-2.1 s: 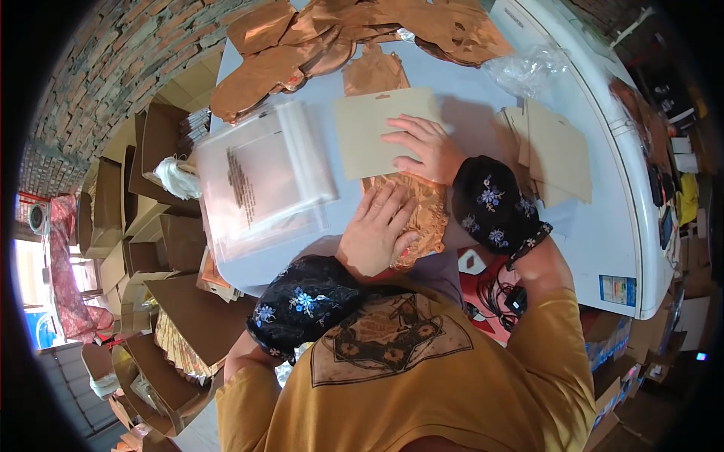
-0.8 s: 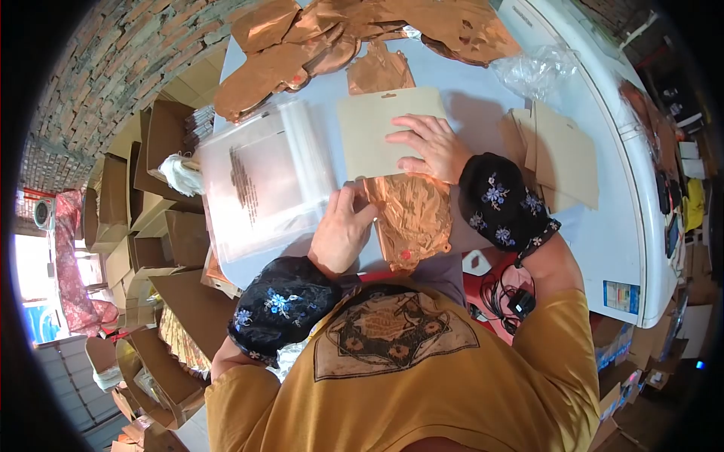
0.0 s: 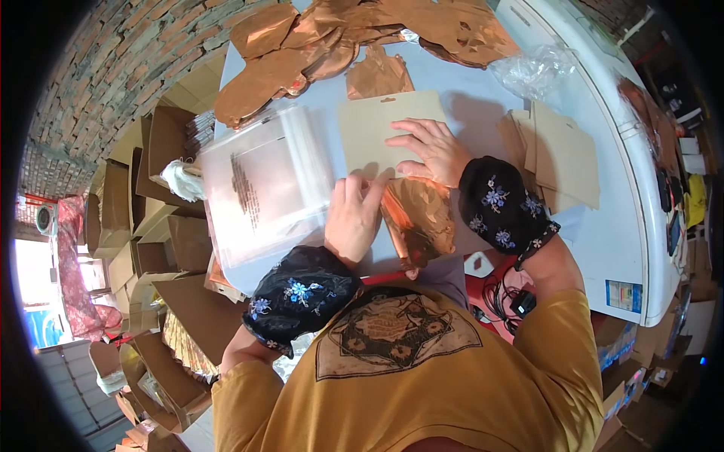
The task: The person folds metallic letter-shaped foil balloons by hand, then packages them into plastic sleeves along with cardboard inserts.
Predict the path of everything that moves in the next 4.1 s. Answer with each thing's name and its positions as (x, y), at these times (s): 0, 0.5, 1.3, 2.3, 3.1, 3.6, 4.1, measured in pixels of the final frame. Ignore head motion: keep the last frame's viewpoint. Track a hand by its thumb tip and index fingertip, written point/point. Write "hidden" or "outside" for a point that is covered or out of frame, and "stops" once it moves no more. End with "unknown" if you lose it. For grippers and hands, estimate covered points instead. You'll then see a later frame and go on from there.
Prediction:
copper foil balloon: (412, 200) (412, 199) (402, 129) (412, 193) (390, 123) (386, 119) (381, 118)
beige cardboard insert: (390, 136) (390, 135) (358, 124) (389, 133) (424, 106) (424, 114) (424, 114)
left hand: (371, 204)/(385, 175) (373, 196)/(383, 181) (368, 168)/(364, 167) (376, 195)/(377, 187) (368, 155)/(350, 151) (365, 153)/(348, 147) (409, 201)/(386, 157)
right hand: (404, 168)/(393, 142) (403, 168)/(393, 142) (413, 162)/(399, 138) (411, 150)/(394, 133) (426, 116)/(409, 100) (414, 195)/(401, 159) (413, 198)/(402, 157)

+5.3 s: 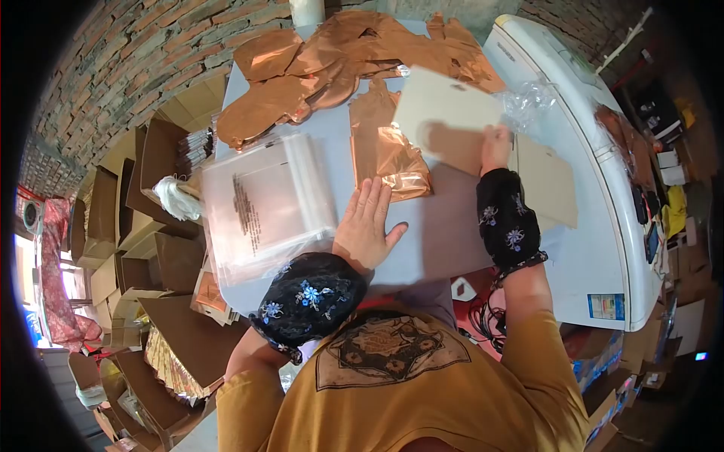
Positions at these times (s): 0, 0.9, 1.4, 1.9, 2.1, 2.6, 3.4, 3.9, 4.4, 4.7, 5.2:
copper foil balloon: (382, 145) (381, 125) (381, 123) (382, 122) (382, 121) (380, 116) stops
beige cardboard insert: (448, 120) (399, 203) (400, 199) (395, 200) (393, 199) (383, 191) (378, 182) (374, 179) stops
left hand: (404, 227)/(385, 186) (375, 197)/(372, 171) (359, 151)/(354, 148) (358, 152)/(355, 128) (362, 149)/(351, 130) (366, 145)/(349, 122) (363, 138)/(344, 119) (355, 124)/(346, 117) (358, 122)/(335, 110) (360, 120)/(340, 110) (363, 107)/(351, 111)
right hand: (484, 126)/(487, 125) (399, 182)/(398, 161) (399, 182)/(402, 160) (398, 183)/(402, 158) (398, 181)/(401, 156) (393, 164)/(394, 143) (386, 157)/(394, 140) stops

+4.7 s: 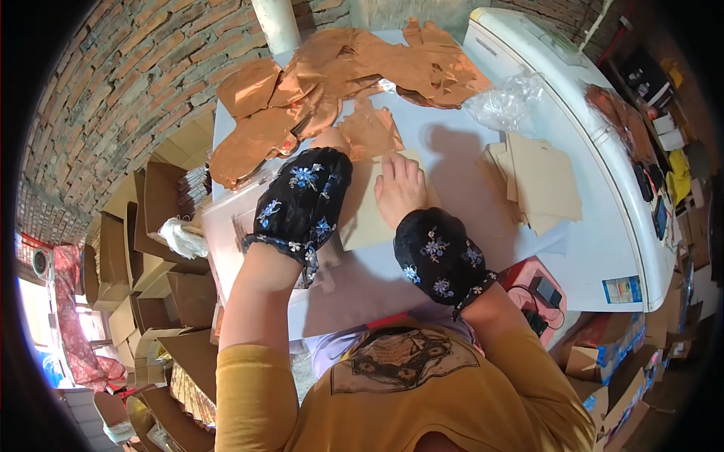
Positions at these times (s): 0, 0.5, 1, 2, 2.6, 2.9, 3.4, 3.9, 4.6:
copper foil balloon: (370, 131) (371, 130) (372, 126) (385, 184) (380, 191) (381, 188) (386, 191) (393, 185) (396, 188)
beige cardboard insert: (366, 203) (368, 202) (366, 202) (369, 230) (369, 230) (369, 230) (369, 230) (386, 225) (525, 171)
left hand: (348, 143)/(328, 135) (350, 129)/(339, 134) (359, 154)/(354, 143) (371, 220)/(378, 185) (372, 221)/(377, 186) (361, 188)/(367, 168) (381, 192)/(380, 164) (380, 194)/(380, 165) (387, 198)/(390, 171)
right hand: (381, 179)/(386, 158) (381, 179)/(386, 159) (380, 179)/(388, 158) (424, 161)/(425, 152) (389, 179)/(394, 154) (384, 187)/(391, 159) (395, 188)/(395, 162) (434, 200)/(438, 192) (563, 189)/(565, 185)

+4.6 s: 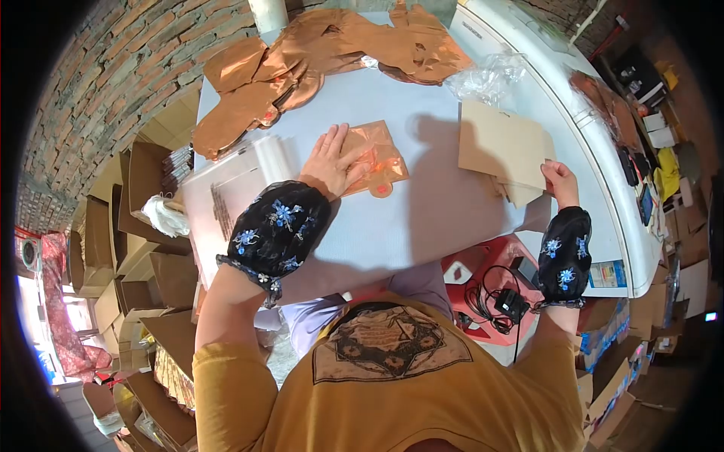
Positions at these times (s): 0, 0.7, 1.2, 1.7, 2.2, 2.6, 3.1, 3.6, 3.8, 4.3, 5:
copper foil balloon: (373, 157) (365, 155) (364, 151) (359, 159) (363, 155) (416, 136) (526, 163) (421, 185) (406, 191) (415, 198) (415, 196)
beige cardboard insert: (505, 146) (506, 145) (506, 145) (506, 145) (506, 145) (506, 145) (484, 141) (384, 199) (369, 212) (393, 248) (393, 248)
left hand: (364, 167)/(368, 141) (361, 164)/(365, 146) (363, 168)/(366, 147) (343, 139)/(332, 131) (341, 146)/(343, 146) (376, 83)/(387, 105) (469, 152)/(465, 155) (403, 234)/(400, 232) (405, 245)/(412, 243) (403, 217)/(404, 190) (411, 224)/(418, 197)
right hand: (544, 166)/(546, 162) (383, 172)/(390, 169) (374, 176)/(374, 171) (368, 192)/(374, 179) (360, 195)/(366, 166) (426, 151)/(428, 155) (544, 176)/(538, 177) (450, 189)/(441, 193) (433, 197)/(425, 198) stops

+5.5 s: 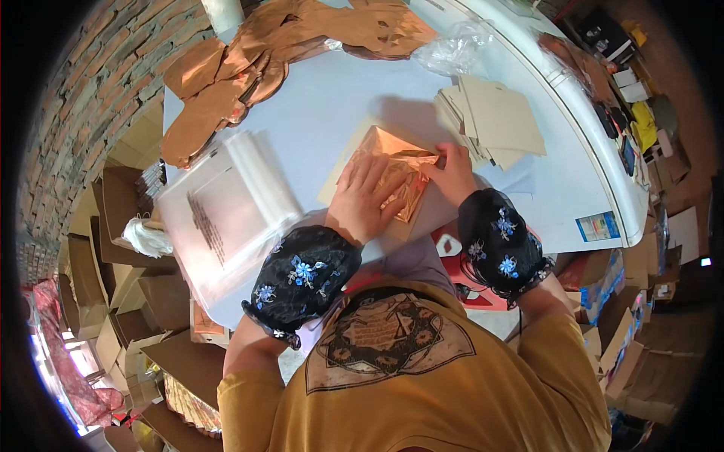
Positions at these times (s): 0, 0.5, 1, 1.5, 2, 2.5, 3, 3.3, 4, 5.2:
beige cardboard insert: (394, 224) (393, 179) (392, 178) (398, 168) (409, 157) (401, 162) (410, 168) (411, 169) (397, 180) (393, 180)
left hand: (400, 201)/(404, 172) (400, 203)/(400, 169) (399, 203)/(397, 162) (379, 151)/(382, 123) (337, 44)/(331, 40) (341, 160)/(339, 161) (349, 164)/(350, 169) (363, 159)/(365, 160) (349, 162)/(347, 141) (306, 144)/(303, 139)
right hand: (422, 166)/(439, 147) (420, 139)/(421, 138) (420, 172)/(413, 165) (426, 175)/(420, 172) (446, 172)/(441, 177) (441, 169)/(434, 167) (438, 177)/(432, 175) (434, 178)/(428, 178) (431, 179)/(431, 182) (431, 177)/(426, 176)

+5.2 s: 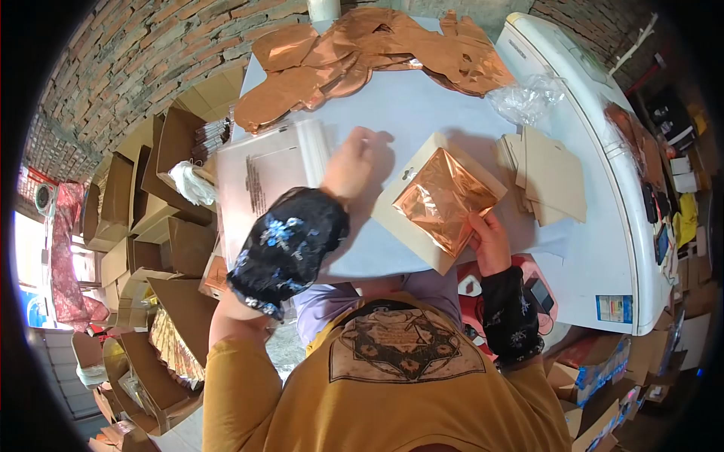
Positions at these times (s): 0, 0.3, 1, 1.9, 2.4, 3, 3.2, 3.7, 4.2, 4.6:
copper foil balloon: (446, 200) (448, 199) (449, 202) (492, 197) (474, 247) (467, 267) (470, 258) (469, 249) (472, 256) (464, 253)
beige cardboard insert: (439, 203) (440, 201) (444, 205) (477, 202) (461, 249) (458, 270) (459, 261) stops
clear plastic sleeve: (268, 181) (275, 186) (344, 189) (376, 187) (392, 180) (403, 180) (403, 184) (405, 188) (406, 191) (403, 193)
left hand: (371, 149)/(370, 143) (314, 186)/(297, 158) (427, 172)/(421, 172) (412, 229)/(416, 193) (409, 227)/(402, 215) (414, 220)/(410, 208) (410, 227)/(417, 212) (412, 225)/(413, 218) (417, 236)/(414, 229) (420, 238)/(421, 226)
right hand: (474, 213)/(470, 211) (477, 212)/(471, 205) (477, 218)/(472, 211) (520, 217)/(516, 210) (502, 260)/(496, 256) (496, 276)/(488, 272) (498, 269)/(489, 263) (497, 255)/(490, 252) (499, 264)/(493, 261) (491, 266)/(484, 258)

